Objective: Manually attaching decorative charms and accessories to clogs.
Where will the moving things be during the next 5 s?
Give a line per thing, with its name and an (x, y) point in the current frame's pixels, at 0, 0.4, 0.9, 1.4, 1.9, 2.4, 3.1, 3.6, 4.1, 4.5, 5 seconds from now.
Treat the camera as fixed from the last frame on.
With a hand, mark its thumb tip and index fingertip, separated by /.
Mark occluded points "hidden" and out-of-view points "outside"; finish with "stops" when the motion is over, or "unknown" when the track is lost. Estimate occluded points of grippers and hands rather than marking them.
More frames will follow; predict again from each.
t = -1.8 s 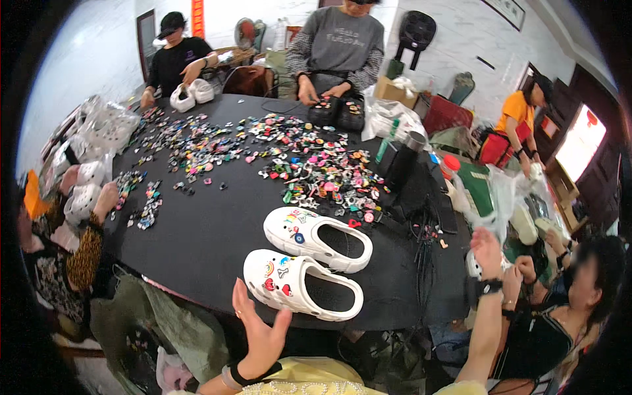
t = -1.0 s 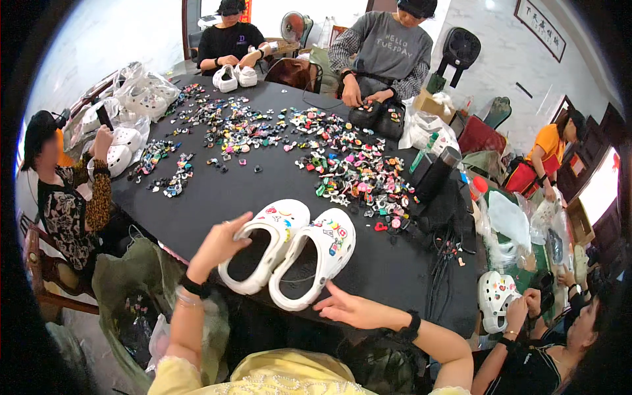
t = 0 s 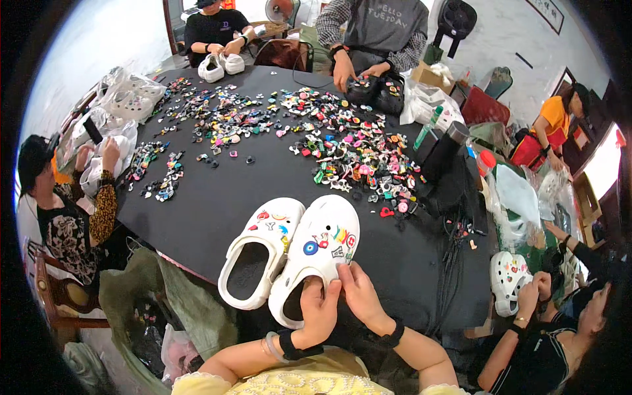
white clog with blue eye charm: (318, 257) (318, 256) (325, 249) (324, 243) (338, 255) (338, 258) (316, 241) (315, 241) (308, 234) (310, 239) (321, 245)
rainbow flag charm: (341, 235) (341, 235) (341, 235) hidden hidden hidden hidden hidden (359, 226) hidden hidden
left hand: (334, 279)/(333, 269) (330, 277)/(331, 268) (318, 237)/(335, 231) (344, 273)/(342, 261) (385, 272)/(379, 262) (375, 262)/(372, 254) (347, 235)/(346, 226) (346, 233)/(341, 225) (326, 222)/(333, 216) (348, 239)/(347, 233) (251, 283)/(243, 265)
right hand: (341, 265)/(338, 271) (349, 266)/(340, 272) (398, 227)/(382, 235) (375, 231)/(359, 243) (380, 230)/(357, 235) (378, 241)/(366, 244) (358, 219)/(353, 223) (361, 222)/(354, 221) (368, 218)/(356, 223) (365, 219)/(355, 233) (371, 217)/(365, 232)

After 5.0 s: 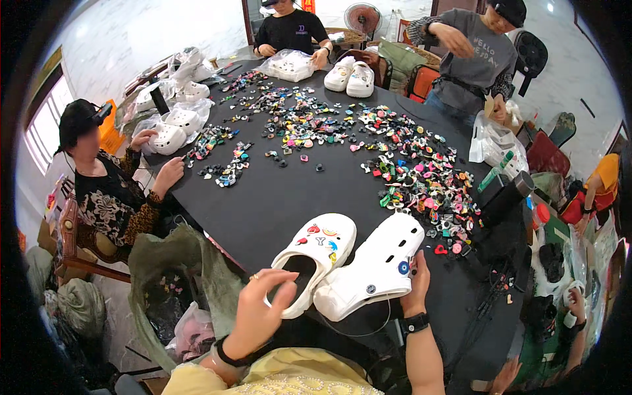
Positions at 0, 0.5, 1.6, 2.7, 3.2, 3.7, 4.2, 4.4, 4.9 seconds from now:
white clog with blue eye charm: (370, 267) (395, 267) (395, 267) (395, 267) (395, 267) (395, 267) (355, 255) (365, 279) (370, 274)
white clog with red heart charms: (312, 261) (298, 242) (339, 268) (338, 262) (312, 228) (298, 235) stops
left hand: (298, 291)/(293, 272) (319, 262)/(323, 250) (340, 313)/(340, 301) (325, 307)/(334, 296) (287, 209)/(302, 206) (333, 301)/(340, 286) (367, 293)/(357, 278) (380, 316)/(372, 294) (365, 279)/(380, 277)
right hand: (425, 251)/(415, 265) (442, 255)/(435, 263) (379, 270)/(382, 264) (379, 260)/(375, 252) (435, 269)/(429, 263) (421, 279)/(413, 271) (395, 252)/(386, 247) (405, 274)/(397, 266) (406, 287)/(394, 303)

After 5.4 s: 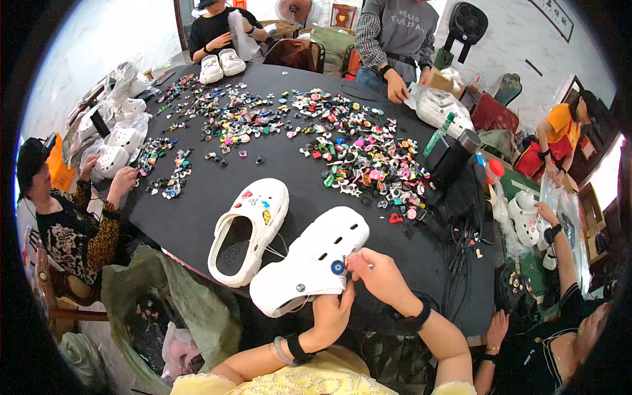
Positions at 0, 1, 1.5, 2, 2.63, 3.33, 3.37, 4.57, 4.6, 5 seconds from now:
white clog with blue eye charm: (310, 262) (312, 261) (311, 260) (310, 260) (310, 260) (310, 259) (310, 259) (315, 252) stops
small red and white charm: hidden hidden hidden hidden hidden hidden hidden (376, 268) (382, 271) (422, 272)
left hand: (349, 283)/(345, 277) (333, 270)/(333, 260) (332, 268)/(331, 260) (332, 266)/(331, 258) (332, 265)/(334, 259) (332, 265)/(334, 259) (332, 265)/(334, 258) (311, 242)/(326, 237) (308, 240)/(326, 235) (308, 242)/(319, 235)
right hand: (351, 256)/(352, 267) (348, 256)/(345, 261) (356, 259)/(350, 267) (356, 256)/(350, 261) (349, 256)/(348, 261) (357, 253)/(349, 257) (357, 253)/(349, 256) (368, 251)/(358, 259) (375, 251)/(365, 259) (437, 261)/(417, 261)

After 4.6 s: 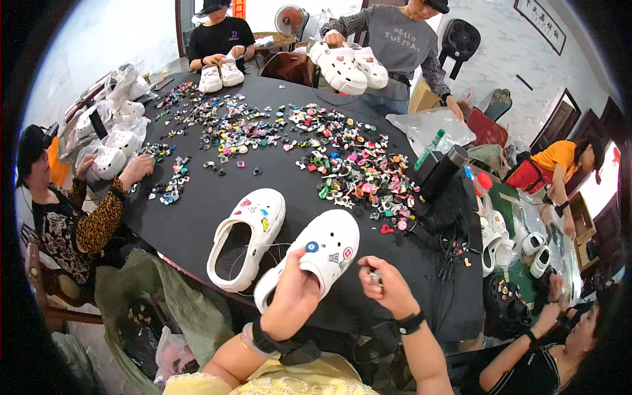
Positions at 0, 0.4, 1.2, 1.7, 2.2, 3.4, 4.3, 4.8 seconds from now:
white clog with red heart charms: (247, 238) (247, 238) (247, 238) (247, 238) (247, 238) (247, 238) (236, 228) (258, 268)
small red and white charm: (375, 276) (413, 279) hidden hidden hidden hidden hidden hidden
left hand: (306, 248)/(322, 243) (305, 250)/(315, 244) (313, 301)/(311, 278) (318, 305)/(308, 279) (318, 303)/(310, 280) (256, 279)/(255, 267) (289, 271)/(280, 255) (296, 309)/(263, 289)
right hand: (368, 259)/(358, 266) (427, 269)/(408, 269) (427, 237)/(418, 234) (427, 242)/(423, 235) (393, 205)/(390, 195) (385, 209)/(374, 209) (350, 252)/(344, 256) (292, 265)/(288, 265)

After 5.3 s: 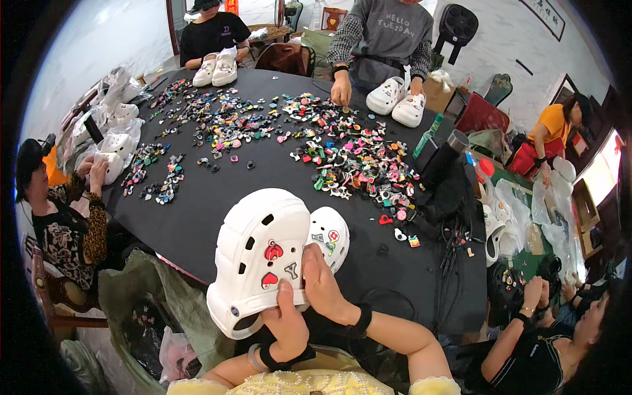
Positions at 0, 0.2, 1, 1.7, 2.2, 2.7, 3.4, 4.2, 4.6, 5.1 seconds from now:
white clog with blue eye charm: (329, 240) (329, 240) (329, 240) (329, 240) (329, 240) (329, 240) (329, 240) (307, 255) (293, 270) (299, 275)
white clog with red heart charms: (261, 261) (259, 254) (246, 241) (237, 256) (237, 257) (239, 271) (227, 227) stops
teal green charm: hidden hidden hidden hidden (358, 189) (290, 269) (348, 231) (376, 251) (336, 264) hidden
left hand: (284, 285)/(274, 273) (275, 279)/(271, 267) (247, 262)/(248, 252) (225, 254)/(231, 243) (231, 249)/(240, 238) (280, 317)/(267, 296) (205, 213)/(217, 211) (317, 266)/(322, 257) (315, 290)/(316, 280) (334, 277)/(332, 267)
right hand: (308, 254)/(301, 256) (305, 255)/(299, 258) (293, 248)/(295, 242) (351, 237)/(353, 226) (360, 187)/(349, 190) (289, 273)/(279, 260) (352, 233)/(347, 223) (374, 253)/(373, 244) (343, 269)/(343, 261) (349, 272)/(349, 267)

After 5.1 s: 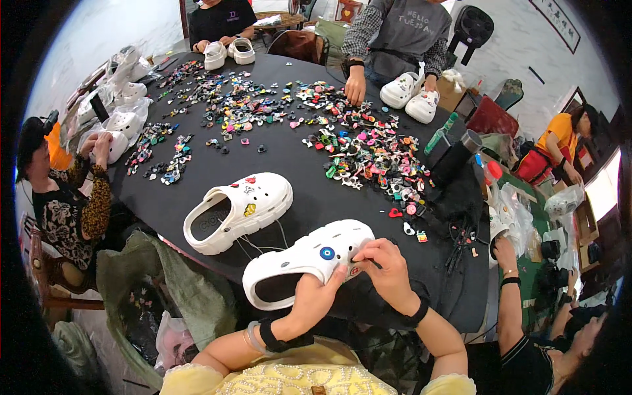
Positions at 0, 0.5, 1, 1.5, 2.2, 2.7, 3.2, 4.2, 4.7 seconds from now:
white clog with blue eye charm: (308, 264) (308, 266) (306, 258) (300, 249) (310, 256) stops
white clog with red heart charms: (239, 211) (239, 211) (239, 211) (239, 211) (240, 209) (150, 194) (178, 245) (212, 260) (229, 253)
small pink charm: hidden hidden hidden hidden hidden hidden hidden (382, 177) (360, 173)
left hand: (344, 267)/(342, 257) (346, 282)/(340, 269) (340, 269)/(331, 251) (295, 242)/(308, 235) (239, 190)/(239, 206) (193, 240)/(177, 221) (238, 280)/(223, 268) (260, 297)/(241, 278) (248, 288)/(240, 266)
right hand: (359, 263)/(360, 258) (359, 265)/(361, 242) (352, 253)/(334, 222) (390, 215)/(376, 217) (418, 234)/(408, 233) (423, 233)/(414, 232) (360, 188)/(363, 181) (381, 186)/(380, 180) (361, 182)/(365, 176)

